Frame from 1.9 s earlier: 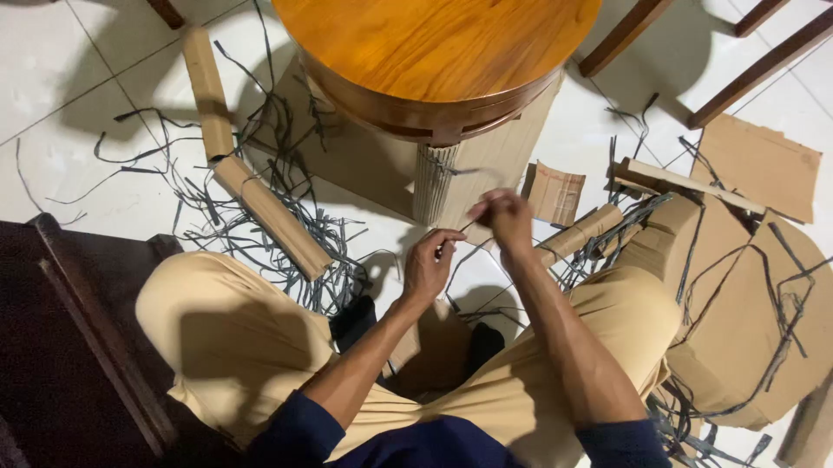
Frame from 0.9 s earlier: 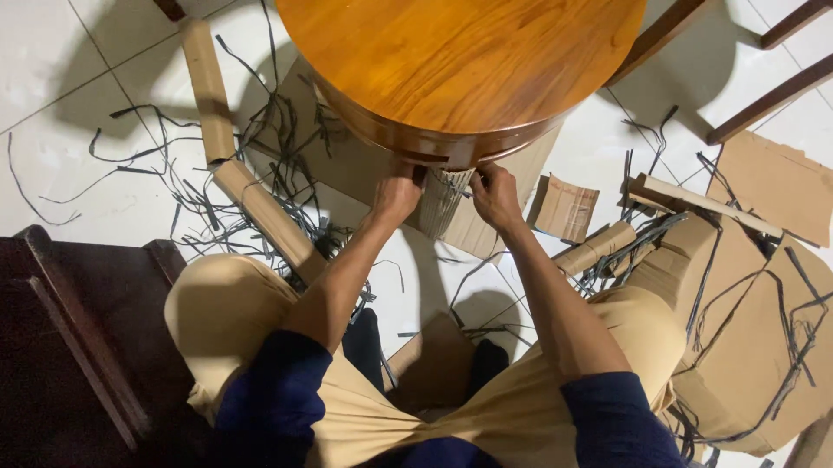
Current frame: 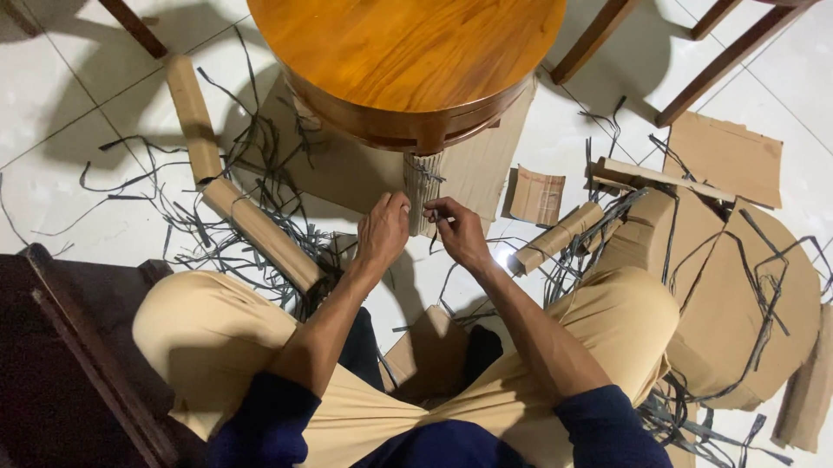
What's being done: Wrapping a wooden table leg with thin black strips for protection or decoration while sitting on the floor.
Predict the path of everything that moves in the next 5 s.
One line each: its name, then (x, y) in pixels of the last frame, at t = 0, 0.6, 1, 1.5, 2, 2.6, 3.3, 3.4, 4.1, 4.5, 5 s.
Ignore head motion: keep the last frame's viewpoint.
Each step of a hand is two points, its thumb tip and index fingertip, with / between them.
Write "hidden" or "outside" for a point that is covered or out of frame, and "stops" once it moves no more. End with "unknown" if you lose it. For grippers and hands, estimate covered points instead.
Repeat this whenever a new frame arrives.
thin black plastic tying strip: (424, 208) (414, 233) (433, 229) (423, 214) (427, 215) (426, 224) (426, 207) (427, 198) (422, 212) stops
left hand: (403, 210)/(405, 210) (400, 226)/(405, 221) (432, 256)/(434, 255) (417, 243)/(416, 245) (414, 244)/(415, 243) (410, 247)/(412, 248) (420, 241)/(422, 239) stops
right hand: (441, 222)/(425, 205) (428, 216)/(423, 214) (437, 210)/(433, 204) (450, 188)/(468, 152) (436, 192)/(440, 179) (440, 199)/(437, 200) (437, 214)/(431, 205) (437, 216)/(431, 208) (433, 218)/(424, 212) (433, 218)/(427, 208) (429, 218)/(423, 215)

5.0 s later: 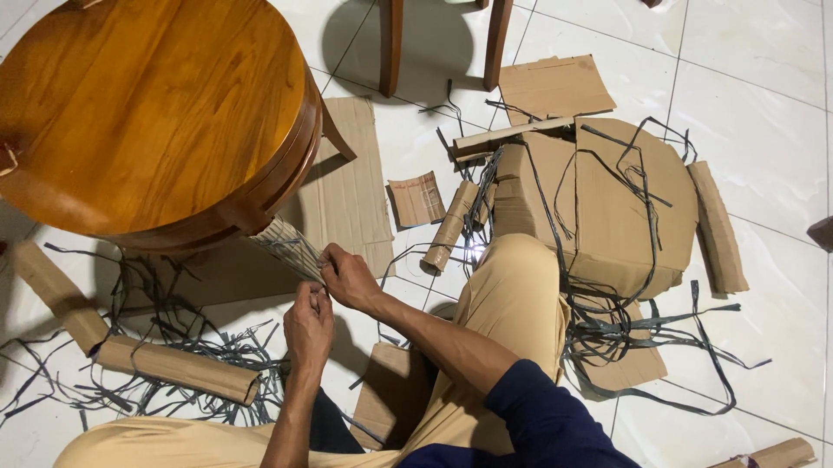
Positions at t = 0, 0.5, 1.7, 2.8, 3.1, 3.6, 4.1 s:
thin black plastic tying strip: (318, 269) (316, 272) (322, 270) (313, 270) (304, 276) (285, 267) (311, 256)
left hand: (323, 296)/(323, 295) (322, 297)/(322, 296) (321, 273)/(324, 272) (320, 292)/(323, 291) (293, 314)/(296, 309) (238, 296)/(269, 285) (304, 255)/(312, 259)
right hand: (324, 268)/(319, 267) (322, 271)/(318, 270) (319, 259)/(316, 262) (309, 263)/(304, 256) (309, 264)/(300, 256) (307, 258)/(310, 260) (310, 259)/(312, 255)

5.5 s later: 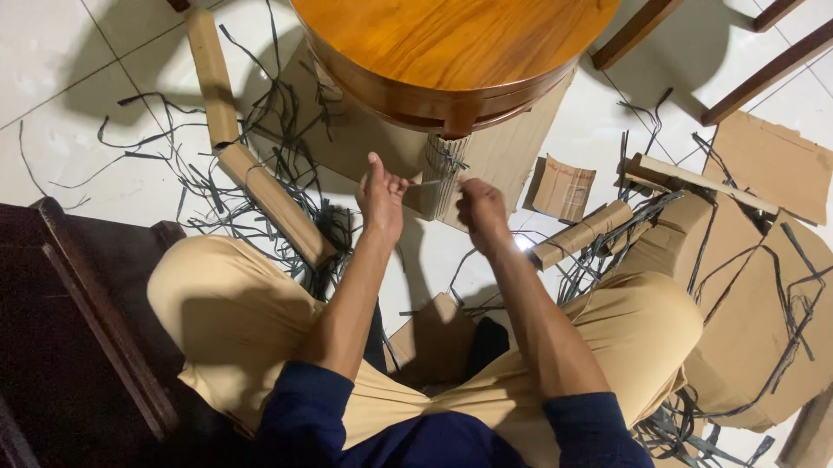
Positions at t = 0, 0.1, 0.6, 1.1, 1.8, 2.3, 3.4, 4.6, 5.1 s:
thin black plastic tying strip: (436, 182) (441, 174) (450, 177) (452, 186) (451, 174) (449, 170) (434, 192) (447, 180) (446, 181)
left hand: (371, 152)/(382, 178) (362, 147)/(373, 170) (442, 187)/(428, 192) (433, 193)/(410, 209) (426, 171)/(425, 169) (424, 175)/(422, 185) (429, 181)/(425, 182) (436, 187)/(428, 182) (440, 191)/(436, 186)
right hand: (462, 180)/(460, 192) (479, 174)/(474, 185) (472, 174)/(481, 191) (468, 176)/(482, 188) (477, 175)/(472, 185) (455, 181)/(453, 183) (437, 201)/(431, 205) (449, 182)/(450, 190) (444, 182)/(447, 183)

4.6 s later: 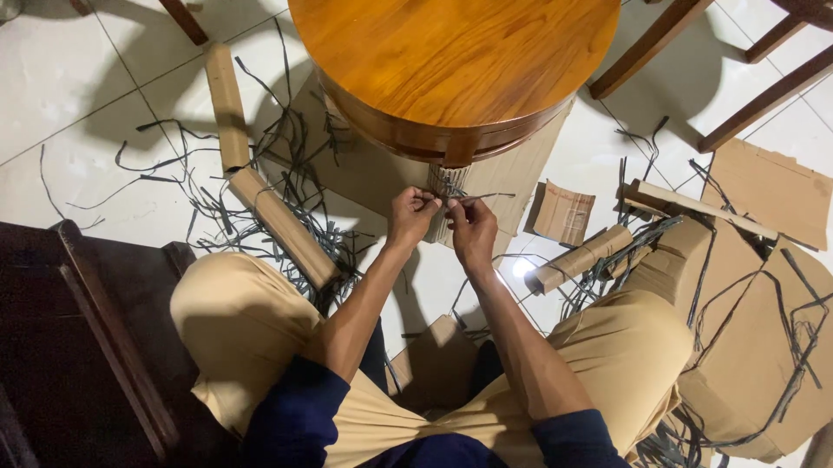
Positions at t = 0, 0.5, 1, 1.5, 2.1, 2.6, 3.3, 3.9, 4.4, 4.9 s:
thin black plastic tying strip: (449, 198) (449, 199) (439, 203) (444, 191) (448, 190) (442, 189) (464, 187) (438, 207) (440, 192) (438, 211)
left hand: (438, 204)/(430, 199) (442, 208)/(438, 203) (430, 200)/(430, 204) (411, 192)/(420, 209) (415, 207)/(413, 225) (404, 207)/(408, 226) (447, 248)/(454, 267) (380, 258)/(391, 271) (346, 149)/(356, 158) (385, 149)/(389, 156)
right hand: (451, 200)/(452, 208) (446, 200)/(449, 201) (443, 206)/(455, 203) (458, 209)/(452, 216) (463, 221)/(461, 238) (450, 226)/(435, 223) (496, 200)/(493, 201) (459, 207)/(456, 209) (480, 198)/(475, 203) (462, 184)/(466, 181)

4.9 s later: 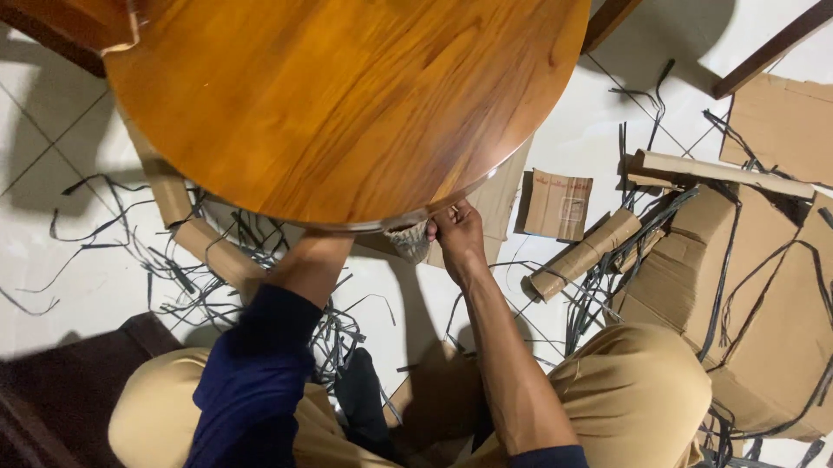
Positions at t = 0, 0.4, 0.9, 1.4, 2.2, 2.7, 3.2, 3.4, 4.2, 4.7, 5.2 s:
thin black plastic tying strip: (414, 234) (413, 239) (419, 222) (419, 211) (410, 223) (412, 211) (418, 244) (418, 237) (427, 229) (423, 233) (419, 235)
left hand: (345, 166)/(352, 172) (352, 194)/(357, 199) (407, 226)/(399, 229) (393, 244)/(395, 257) (307, 245)/(319, 258) (319, 228)/(330, 243) (405, 222)/(404, 231) (423, 222)/(410, 218) (422, 233)/(417, 223) (422, 241)/(416, 228) (411, 236)/(410, 229)
right hand: (434, 207)/(439, 201) (434, 206)/(431, 200) (447, 222)/(442, 223) (474, 221)/(468, 221) (482, 167)/(478, 169) (503, 218)/(493, 223) (419, 274)/(418, 278) (416, 269)/(418, 268) (451, 242)/(449, 233) (423, 245)/(423, 236) (420, 258)/(425, 259)

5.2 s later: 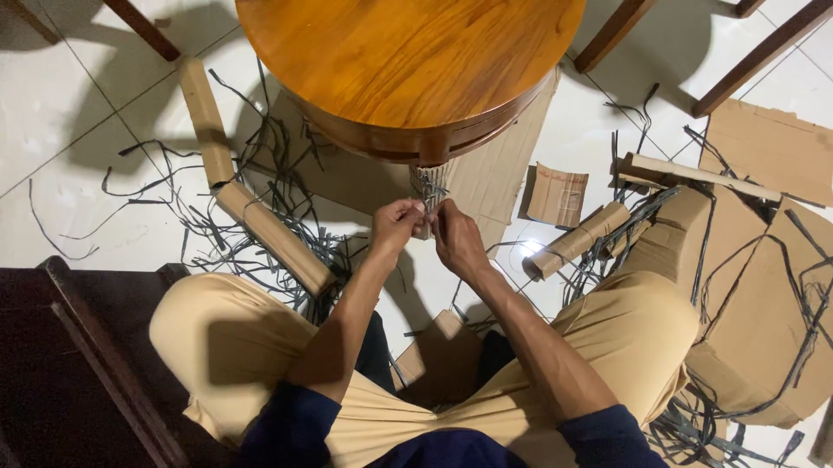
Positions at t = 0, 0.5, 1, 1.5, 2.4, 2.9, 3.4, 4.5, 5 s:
left hand: (421, 209)/(421, 205) (427, 209)/(426, 204) (426, 206)/(425, 215) (430, 205)/(425, 213) (428, 213)/(426, 210) (430, 214)/(426, 208) (424, 219)/(434, 205) (408, 205)/(407, 205) (409, 200)/(404, 199)
right hand: (431, 218)/(434, 220) (444, 202)/(443, 205) (447, 200)/(441, 202) (429, 200)/(429, 209) (435, 206)/(434, 206) (434, 205)/(437, 207) (435, 207)/(436, 206) (453, 197)/(455, 195) (457, 194)/(463, 188)

